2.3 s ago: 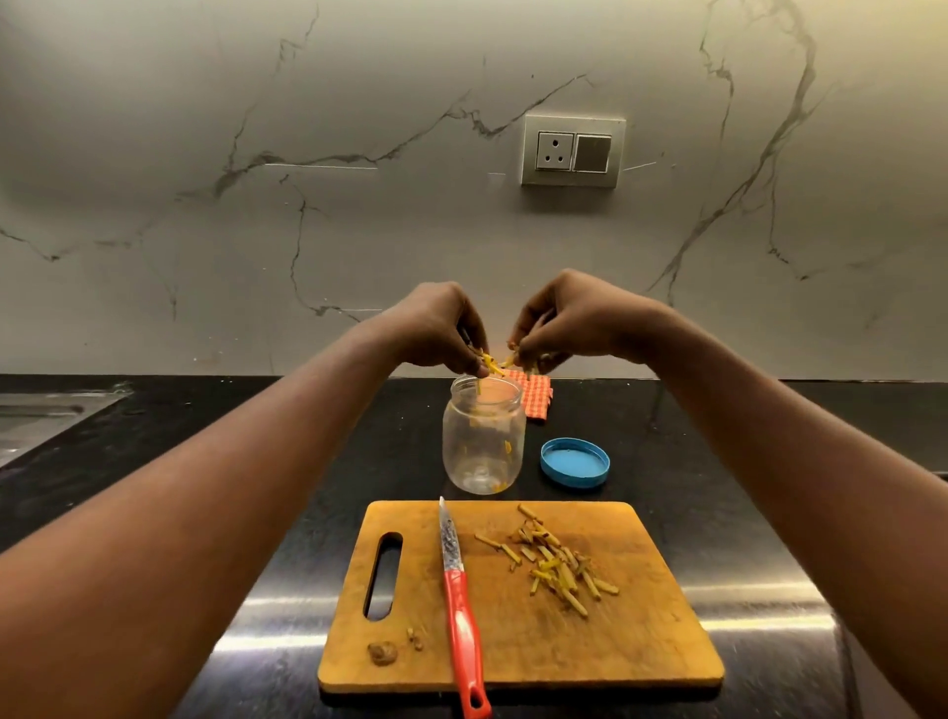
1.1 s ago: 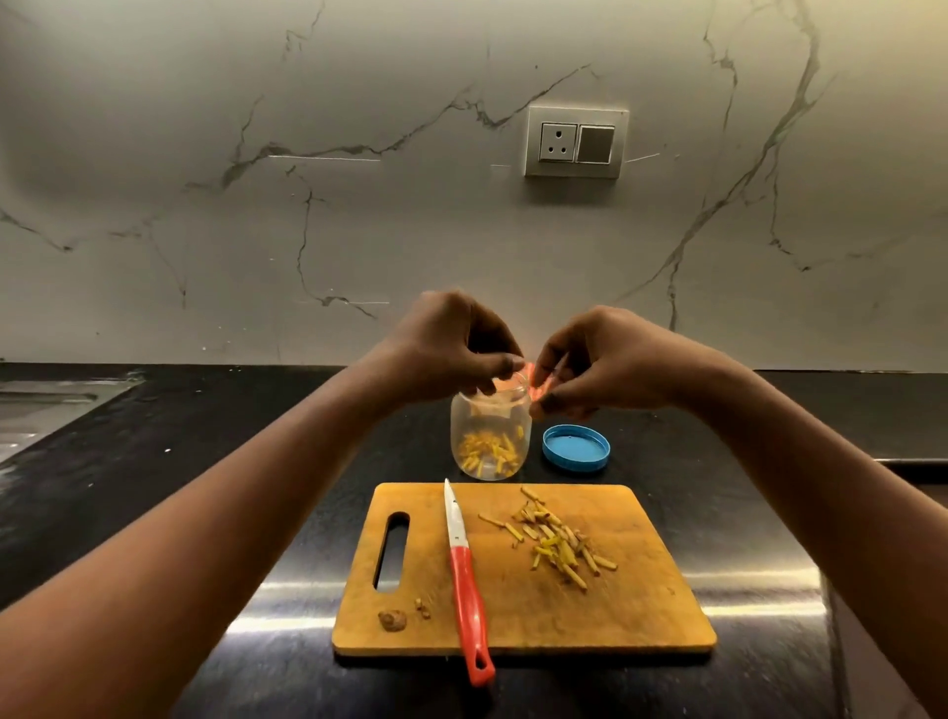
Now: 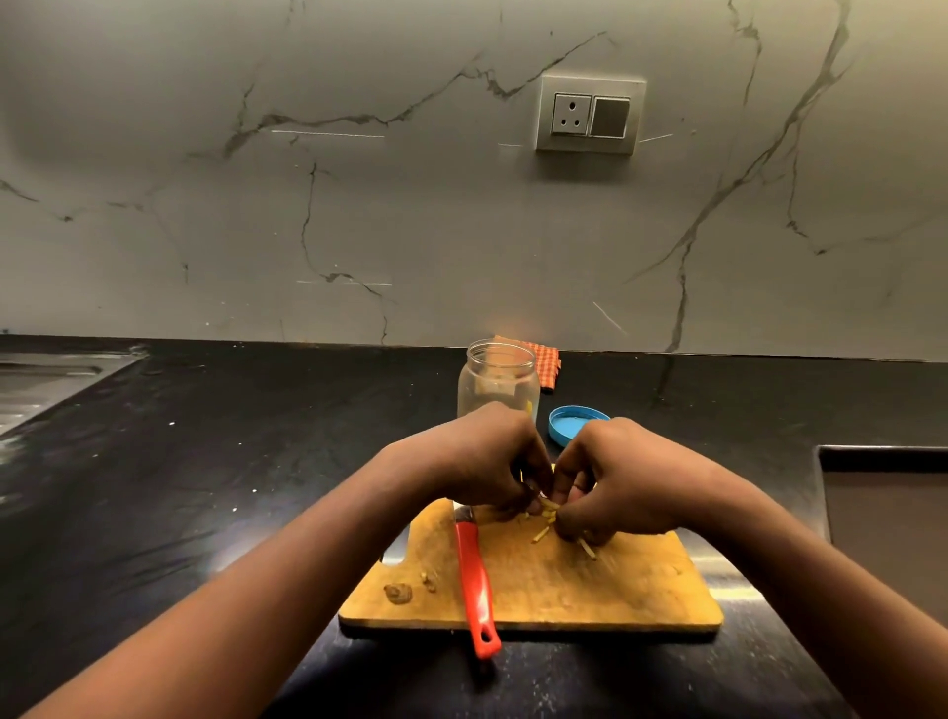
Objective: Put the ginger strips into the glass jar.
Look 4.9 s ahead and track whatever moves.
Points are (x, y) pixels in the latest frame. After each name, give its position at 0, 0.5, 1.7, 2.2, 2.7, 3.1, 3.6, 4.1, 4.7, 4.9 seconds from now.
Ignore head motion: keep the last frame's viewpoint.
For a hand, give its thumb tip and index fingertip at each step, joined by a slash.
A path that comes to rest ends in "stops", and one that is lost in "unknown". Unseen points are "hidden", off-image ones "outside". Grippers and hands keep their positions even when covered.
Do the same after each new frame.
ginger strips: (551, 513) (549, 496) (490, 429) (490, 429) (544, 509) (552, 526) (566, 456) (502, 432) stops
left hand: (535, 494)/(554, 479) (528, 484)/(549, 470) (494, 333)/(504, 322) (505, 357)/(518, 338) (523, 506)/(558, 481) (520, 504)/(543, 493) (506, 422)/(531, 413) (495, 348)/(496, 336) (519, 340)/(523, 334) (519, 462)/(525, 452)
right hand: (552, 520)/(550, 505) (560, 503)/(561, 492) (511, 332)/(505, 324) (546, 378)/(547, 366) (543, 524)/(538, 496) (554, 522)/(552, 512) (561, 453)/(565, 444) (504, 338)/(506, 332) (547, 349)/(536, 343) (560, 500)/(537, 490)

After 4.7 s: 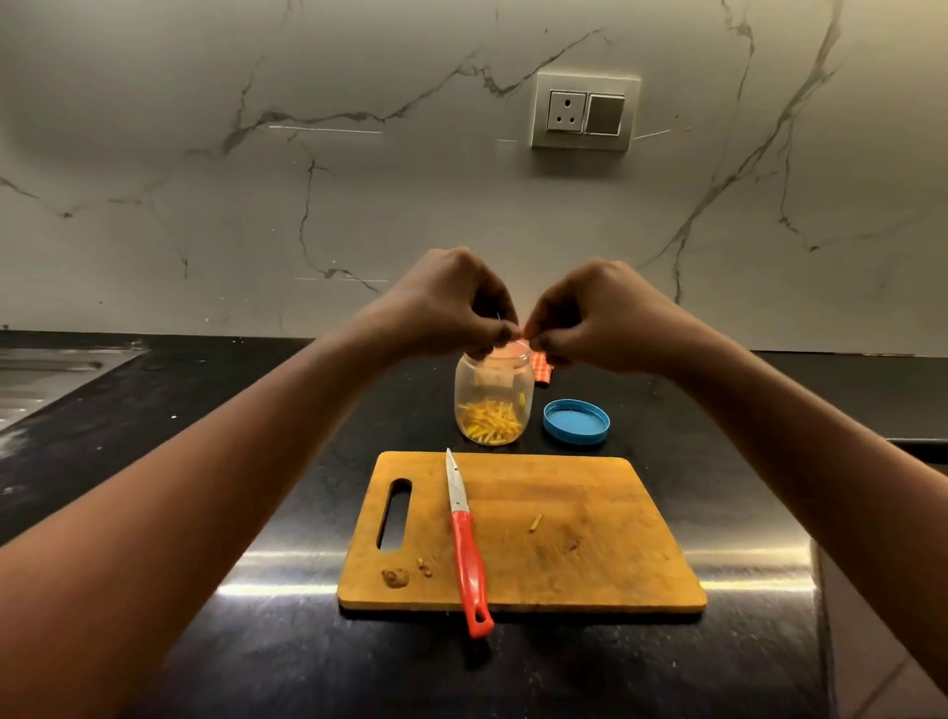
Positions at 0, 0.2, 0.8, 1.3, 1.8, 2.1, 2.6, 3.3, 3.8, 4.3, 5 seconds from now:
blue jar lid: (576, 421) (576, 421) (576, 421) (576, 421) (576, 421) (577, 416) (463, 313) (468, 340) (476, 342) (482, 348) (488, 350)
left hand: (513, 334)/(516, 328) (512, 452)/(518, 443) (506, 431)/(511, 424) (486, 332)/(498, 328) (513, 372)/(476, 312) (522, 411)/(472, 332) (512, 411)/(482, 354) (506, 411)/(479, 355) (506, 410)/(477, 354) (505, 409)/(482, 355) (507, 405)/(485, 359)
right hand: (540, 342)/(529, 337) (552, 489)/(530, 479) (547, 444)/(536, 449) (506, 333)/(503, 330) (556, 417)/(557, 381) (560, 432)/(551, 397) (500, 332)/(514, 306) (517, 360)/(453, 341) (463, 351)/(454, 329) (461, 344)/(493, 318) (485, 360)/(469, 334)

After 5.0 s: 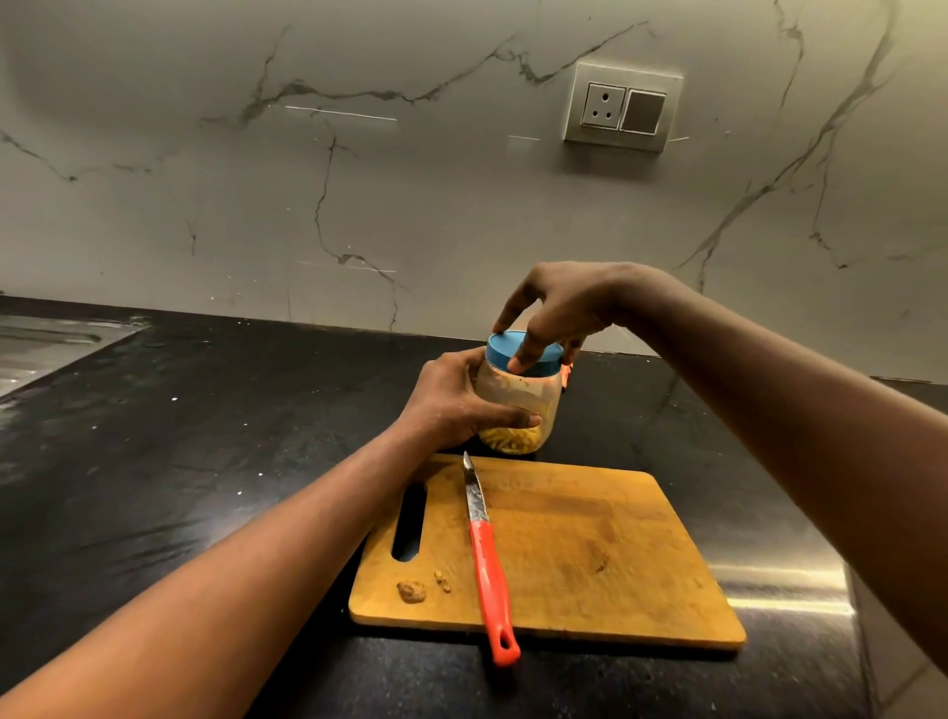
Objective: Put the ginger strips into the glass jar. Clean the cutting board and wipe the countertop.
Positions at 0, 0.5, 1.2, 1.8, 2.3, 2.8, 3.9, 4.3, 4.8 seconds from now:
ginger strips: (511, 437) (585, 428) (639, 364) (640, 359) (640, 359) (640, 359) (640, 359) (640, 359) hidden
clear glass jar: (517, 402) (595, 396) (646, 341) (648, 339) (648, 339) (648, 339) (648, 339) (648, 339) hidden
blue jar lid: (524, 351) (606, 349) (654, 307) (657, 306) (657, 306) (657, 306) (657, 306) (657, 306) hidden
wooden cutting board: (541, 547) (541, 547) (541, 547) (541, 547) (541, 547) (518, 518) outside outside outside
red-handled knife: (486, 554) (486, 554) (486, 554) (486, 554) (486, 554) (481, 516) outside outside outside
brown ginger scraps: (416, 590) (416, 590) (416, 590) (416, 590) (416, 590) (416, 590) outside outside outside
left hand: (530, 409)/(507, 359) (611, 405)/(576, 358) (666, 348)/(619, 318) (646, 342)/(594, 309) (467, 434)/(448, 412) (416, 525)/(387, 498) outside outside outside
right hand: (511, 361)/(493, 332) (595, 367)/(576, 327) (648, 321)/(656, 303) (653, 308)/(661, 274) (505, 517)/(501, 496) (464, 574)/(485, 536) outside outside outside

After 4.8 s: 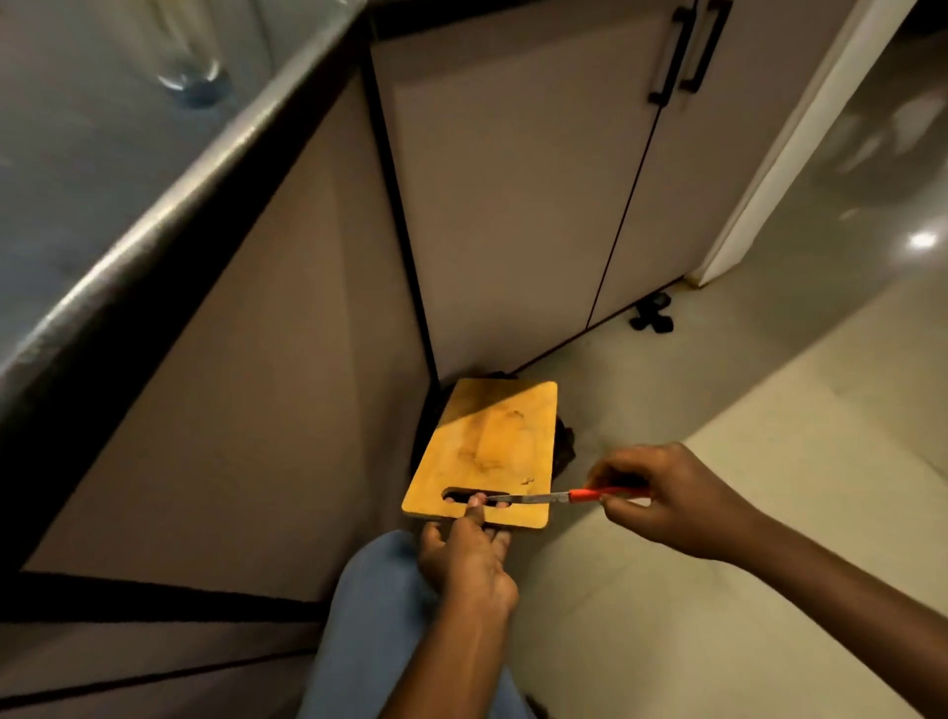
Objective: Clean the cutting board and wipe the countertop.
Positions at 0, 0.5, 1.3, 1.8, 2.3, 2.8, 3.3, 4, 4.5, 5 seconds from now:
wooden cutting board: (492, 449) (473, 482) (469, 493) (473, 498) (460, 487) (468, 495) (495, 465) (612, 437) (657, 427) outside
red-handled knife: (578, 495) (549, 492) (494, 438) (501, 452) (515, 450) (545, 453) (514, 438) (652, 448) (720, 563) outside
brown ginger scraps: (527, 486) (485, 495) hidden hidden hidden hidden hidden hidden hidden hidden
left hand: (483, 505)/(453, 501) (468, 531)/(443, 526) (461, 526)/(433, 523) (456, 525)/(431, 519) (447, 516)/(427, 507) (453, 521)/(424, 515) (464, 504)/(454, 489) (499, 543)/(500, 500) unknown
right hand: (605, 503)/(589, 500) (570, 494)/(552, 490) (515, 439)/(499, 433) (522, 453)/(507, 452) (534, 455)/(520, 449) (571, 457)/(554, 454) (532, 448)/(528, 437) (763, 351)/(761, 320) outside/(914, 343) unknown

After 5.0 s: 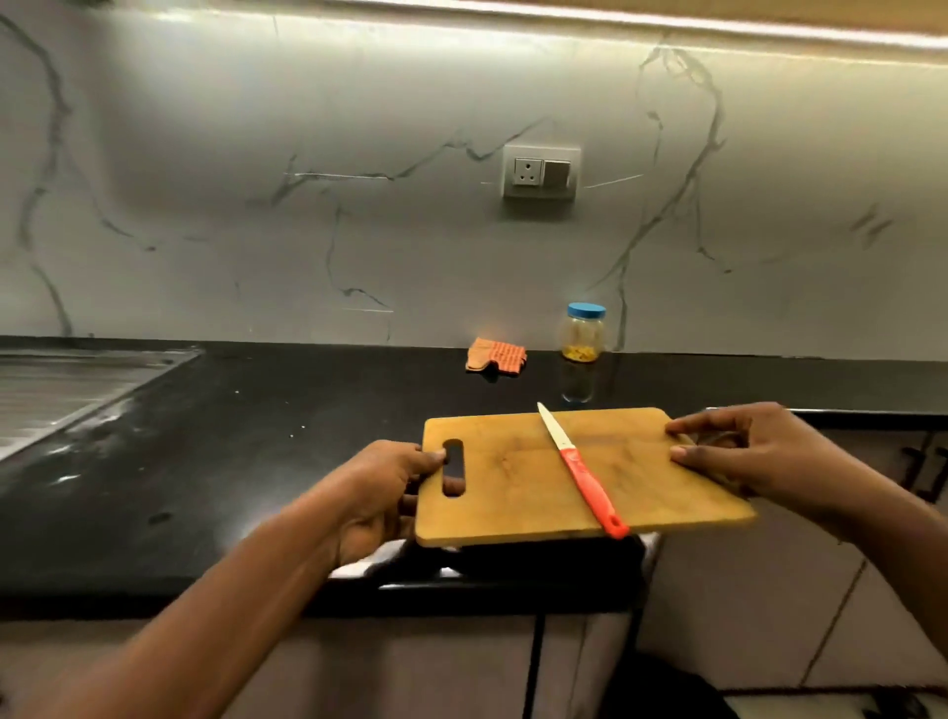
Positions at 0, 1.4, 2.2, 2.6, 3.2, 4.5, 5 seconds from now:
wooden cutting board: (570, 473) (466, 424) hidden hidden (407, 306) (462, 322) (464, 320)
red-handled knife: (581, 470) (471, 423) hidden hidden (418, 301) (472, 318) (476, 315)
orange checked cloth: (496, 356) (485, 352) hidden hidden (527, 360) (388, 387) (624, 396)
left hand: (442, 456)/(458, 466) (393, 411)/(376, 412) unknown
right hand: (679, 458)/(665, 436) (462, 351)/(486, 336) unknown

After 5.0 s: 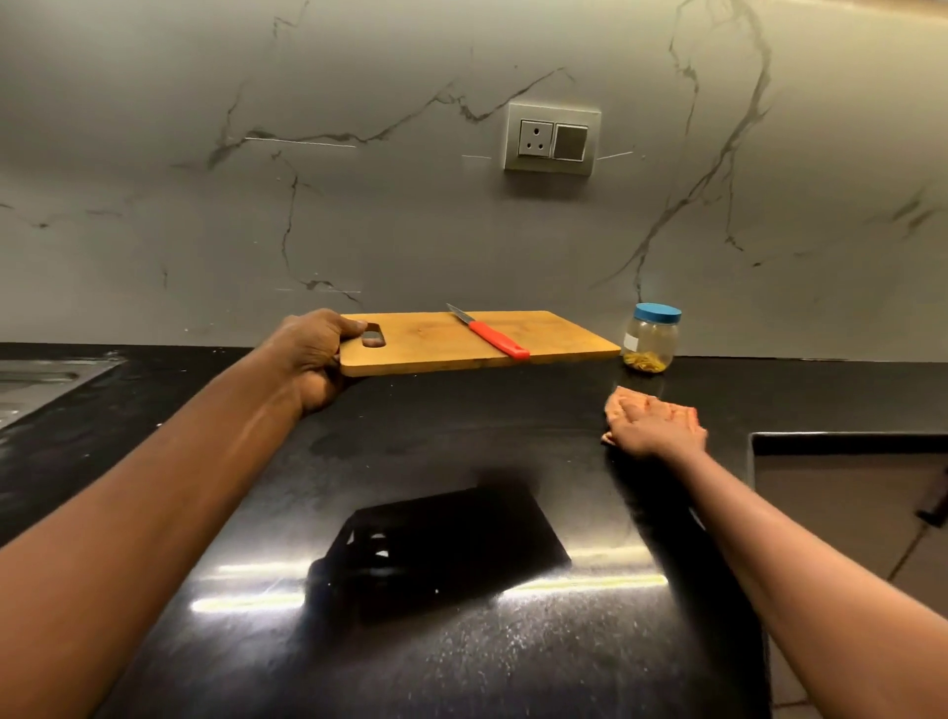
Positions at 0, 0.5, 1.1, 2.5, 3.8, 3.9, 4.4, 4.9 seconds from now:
ginger strips: (644, 362) (644, 362) (644, 362) (644, 362) (644, 362) (644, 362) (644, 362) (602, 360)
clear glass jar: (650, 341) (650, 341) (650, 341) (650, 341) (650, 341) (650, 341) (650, 341) (603, 339)
blue jar lid: (658, 311) (658, 311) (658, 311) (658, 311) (658, 311) (658, 311) (658, 311) (608, 309)
wooden cutting board: (471, 338) (476, 342) (492, 367) (461, 422) (472, 538) stops
red-handled knife: (487, 332) (494, 334) (508, 359) (480, 415) (482, 539) stops
orange checked cloth: (653, 418) (338, 481) (557, 464) (743, 552) (494, 361) (493, 357) (505, 357) (505, 357)
left hand: (367, 331)/(368, 328) (366, 329)/(372, 325) (375, 354)/(378, 354) (350, 411)/(362, 415) (371, 464)/(341, 458) (387, 470)/(366, 447) (381, 471)/(373, 454) (422, 448)/(389, 426)
right hand: (613, 409)/(638, 397) (288, 500)/(294, 466) (492, 469)/(524, 447) (683, 523)/(671, 476) (479, 370)/(484, 355) (474, 366)/(482, 352) (626, 324)/(654, 280) (593, 334)/(615, 306)

